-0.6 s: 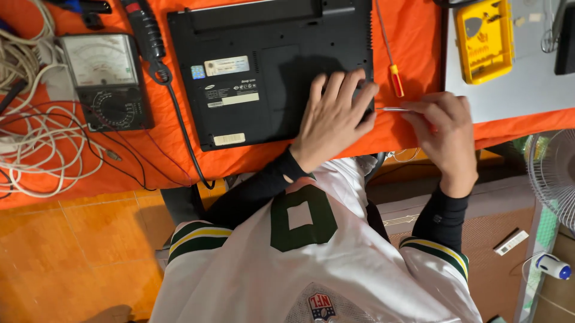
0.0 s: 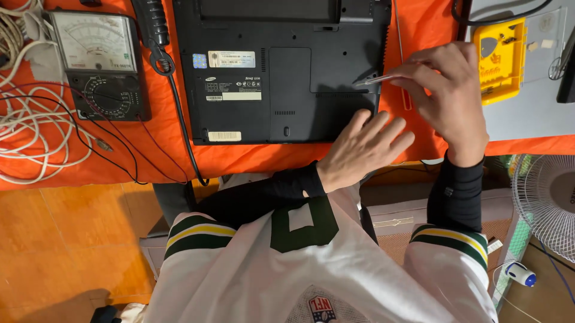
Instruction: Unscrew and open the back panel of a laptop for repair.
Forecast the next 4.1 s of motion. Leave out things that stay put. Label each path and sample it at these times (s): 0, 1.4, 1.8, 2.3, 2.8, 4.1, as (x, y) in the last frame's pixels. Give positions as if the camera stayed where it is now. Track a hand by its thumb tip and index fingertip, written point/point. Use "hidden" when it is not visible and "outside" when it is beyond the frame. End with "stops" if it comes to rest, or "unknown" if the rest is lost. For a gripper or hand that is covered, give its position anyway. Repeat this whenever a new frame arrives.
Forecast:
flathead screwdriver with clear red handle: (382, 79) (348, 71) (337, 75) (329, 74) (410, 53) (421, 92)
left hand: (389, 139)/(396, 129) (399, 139)/(386, 144) (402, 142)/(388, 144) (397, 138)/(394, 136) (371, 148)/(363, 110) (311, 152)/(287, 81)
right hand: (399, 80)/(400, 71) (365, 70)/(359, 66) (350, 75)/(347, 70) (337, 79)/(341, 71) (403, 74)/(412, 64) (360, 129)/(382, 107)

